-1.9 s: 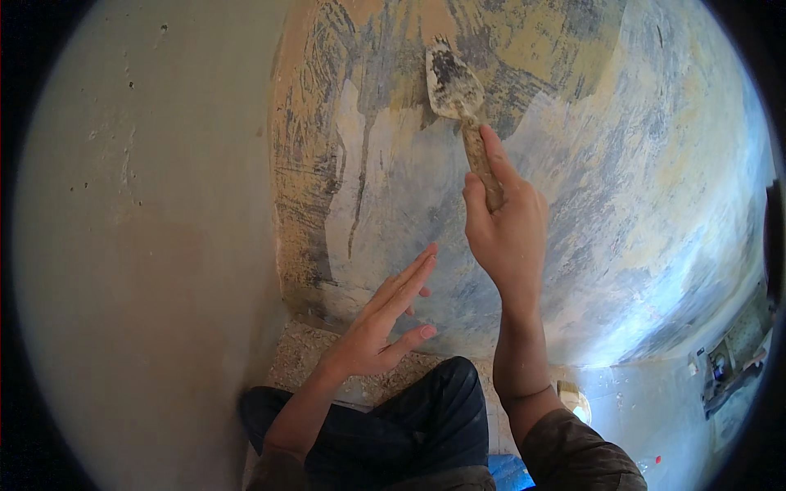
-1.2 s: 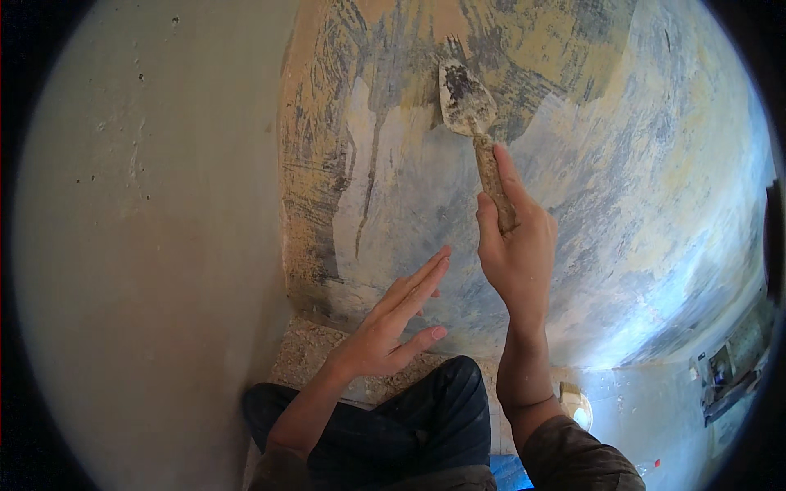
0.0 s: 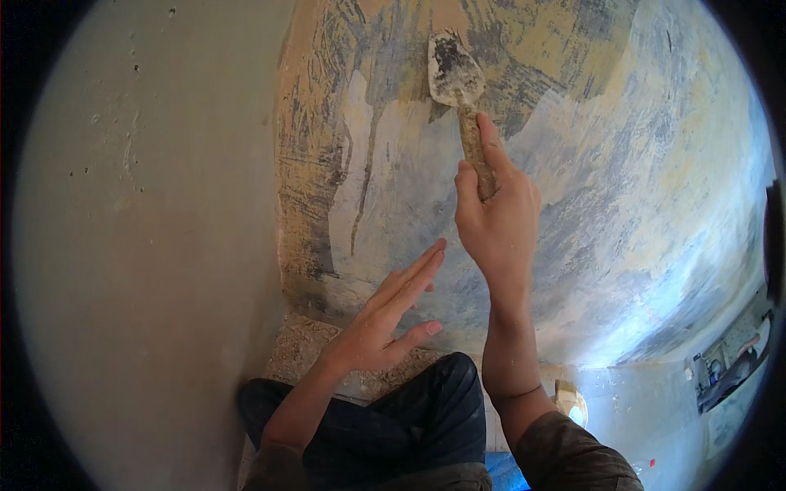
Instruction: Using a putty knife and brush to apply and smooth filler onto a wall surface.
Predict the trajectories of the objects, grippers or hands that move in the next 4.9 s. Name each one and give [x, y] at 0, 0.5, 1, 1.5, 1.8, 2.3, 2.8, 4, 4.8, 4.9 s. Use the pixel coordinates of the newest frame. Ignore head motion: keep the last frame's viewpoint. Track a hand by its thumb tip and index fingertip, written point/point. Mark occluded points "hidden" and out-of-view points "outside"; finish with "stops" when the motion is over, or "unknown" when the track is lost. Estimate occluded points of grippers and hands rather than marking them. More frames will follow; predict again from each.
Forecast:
plaster-crusted trowel with wooden handle: [465, 109] [468, 115] [464, 103] [469, 106] [464, 109] [460, 98] [456, 88] [437, 97] [439, 98] [439, 89]
right hand: [473, 167]/[484, 120] [474, 168]/[485, 122] [470, 161]/[482, 116] [470, 160]/[486, 113] [467, 164]/[480, 117] [459, 155]/[473, 108] [460, 148]/[473, 101] [432, 155]/[453, 108] [435, 150]/[458, 103] [435, 139]/[456, 94]

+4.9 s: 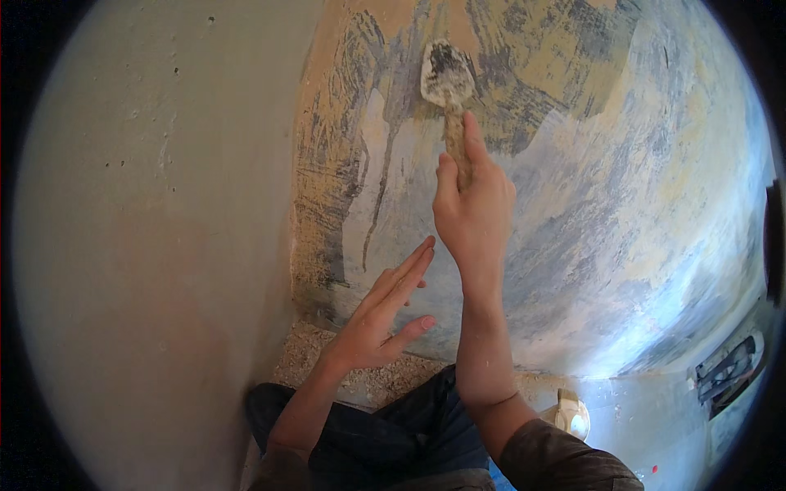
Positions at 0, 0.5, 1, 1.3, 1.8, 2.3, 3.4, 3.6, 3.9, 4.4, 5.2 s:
plaster-crusted trowel with wooden handle: [452, 109] [496, 153] [504, 152] [510, 154] [509, 137] [506, 147] [501, 120] [498, 127] [503, 123] [509, 112] [512, 103]
right hand: [447, 155]/[467, 114] [490, 210]/[512, 166] [508, 208]/[523, 167] [515, 204]/[527, 163] [517, 192]/[526, 152] [516, 199]/[523, 160] [512, 176]/[519, 136] [512, 178]/[518, 139] [516, 173]/[523, 133] [520, 158]/[527, 118] [523, 146]/[525, 108]

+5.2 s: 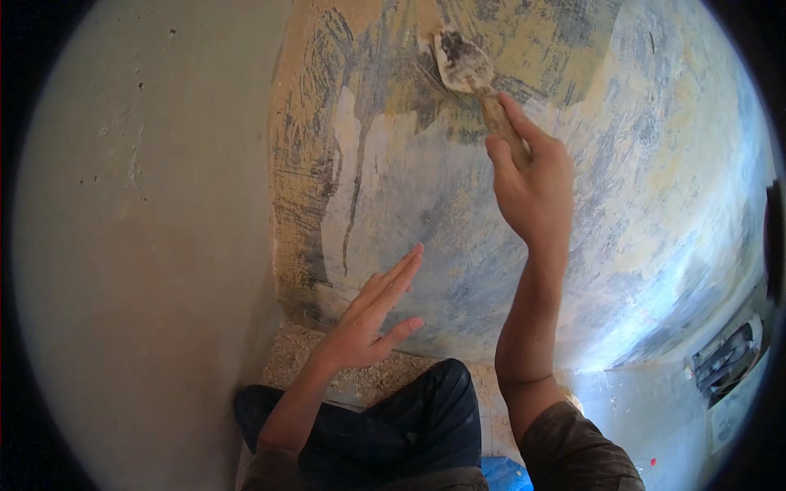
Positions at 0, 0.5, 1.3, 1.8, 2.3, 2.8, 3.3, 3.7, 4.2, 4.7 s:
plaster-crusted trowel with wooden handle: [484, 93] [478, 86] [471, 71] [463, 64] [466, 53] [469, 60] [487, 99] [464, 115] [464, 111] [468, 103]
right hand: [496, 137]/[498, 98] [493, 133]/[499, 94] [481, 109]/[488, 72] [479, 107]/[485, 69] [475, 95]/[484, 64] [482, 100]/[488, 66] [494, 153]/[504, 110] [473, 167]/[482, 128] [475, 163]/[485, 126] [478, 153]/[491, 115]

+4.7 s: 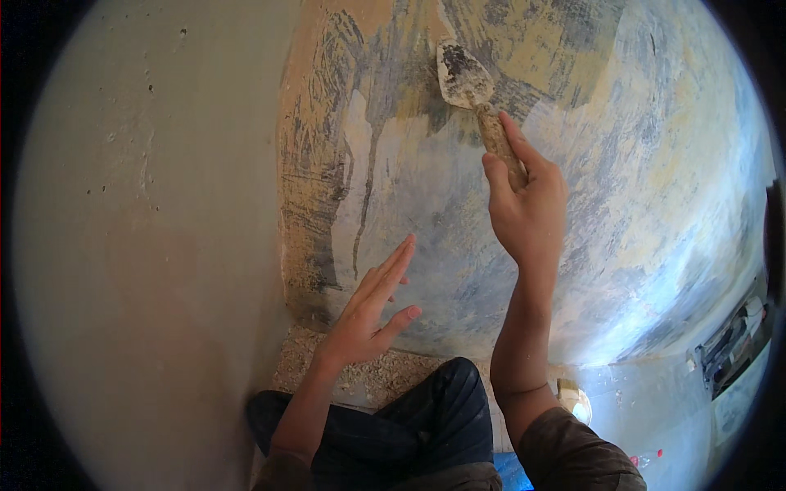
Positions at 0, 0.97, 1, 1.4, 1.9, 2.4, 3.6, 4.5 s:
plaster-crusted trowel with wooden handle: [483, 107] [481, 103] [482, 106] [480, 114] [472, 115] [455, 83] [363, 252] [341, 321]
right hand: [493, 157]/[505, 119] [489, 156]/[499, 116] [490, 160]/[500, 120] [489, 168]/[499, 128] [477, 164]/[487, 125] [464, 139]/[481, 97] [379, 352]/[377, 352] [371, 373]/[370, 370]

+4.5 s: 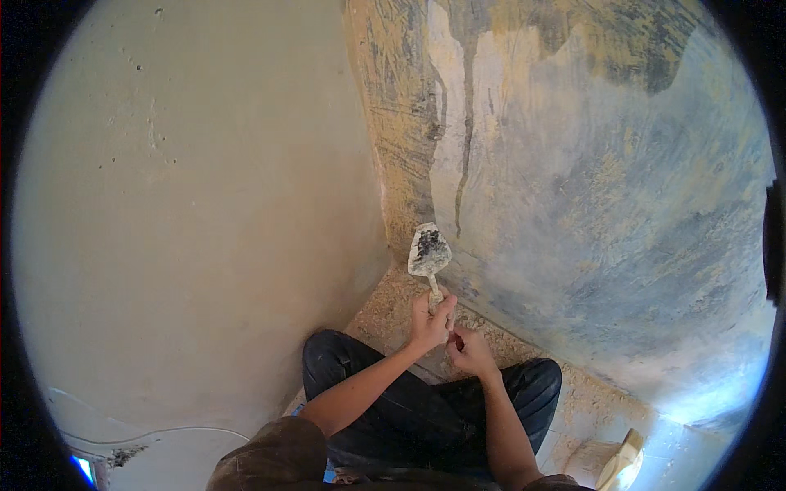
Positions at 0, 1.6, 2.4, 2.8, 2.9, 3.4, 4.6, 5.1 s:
plaster-crusted trowel with wooden handle: [432, 281] [402, 296] [402, 298] [445, 282] [458, 272] [485, 151] [564, 39] [569, 19]
left hand: [450, 298]/[449, 303] [422, 307]/[427, 307] [415, 311]/[424, 308] [447, 297]/[458, 304] [455, 291]/[464, 304] [472, 161]/[492, 189] [546, 19]/[577, 56] outside/[589, 29]
right hand: [452, 344]/[452, 340] [424, 360]/[429, 346] [429, 357]/[433, 346] [437, 343]/[448, 326] [442, 344]/[453, 327] [473, 327]/[478, 321] [498, 324]/[500, 322] [631, 116]/[686, 142]

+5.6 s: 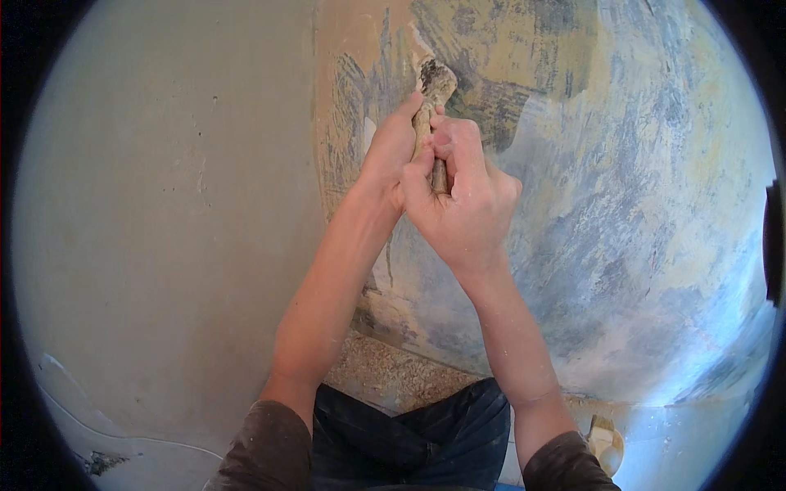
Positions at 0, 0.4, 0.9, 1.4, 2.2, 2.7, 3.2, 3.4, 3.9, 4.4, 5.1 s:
plaster-crusted trowel with wooden handle: [426, 115] [427, 112] [425, 103] [427, 105] [431, 106] [433, 111] [416, 101] [422, 109] [411, 103] [412, 111] [406, 82]
left hand: [419, 93]/[442, 111] [420, 86]/[444, 102] [421, 84]/[442, 99] [420, 85]/[441, 100] [422, 85]/[441, 102] [423, 90]/[444, 106] [407, 83]/[427, 99] [410, 88]/[428, 105] [404, 82]/[423, 98] [403, 92]/[421, 112] [398, 60]/[419, 79]
right hand: [430, 152]/[438, 138] [433, 142]/[438, 126] [426, 140]/[434, 125] [428, 142]/[439, 133] [436, 143]/[447, 139] [439, 149]/[450, 149] [419, 142]/[430, 140] [420, 150]/[431, 147] [410, 146]/[420, 142] [407, 160]/[419, 156] [404, 122]/[419, 111]

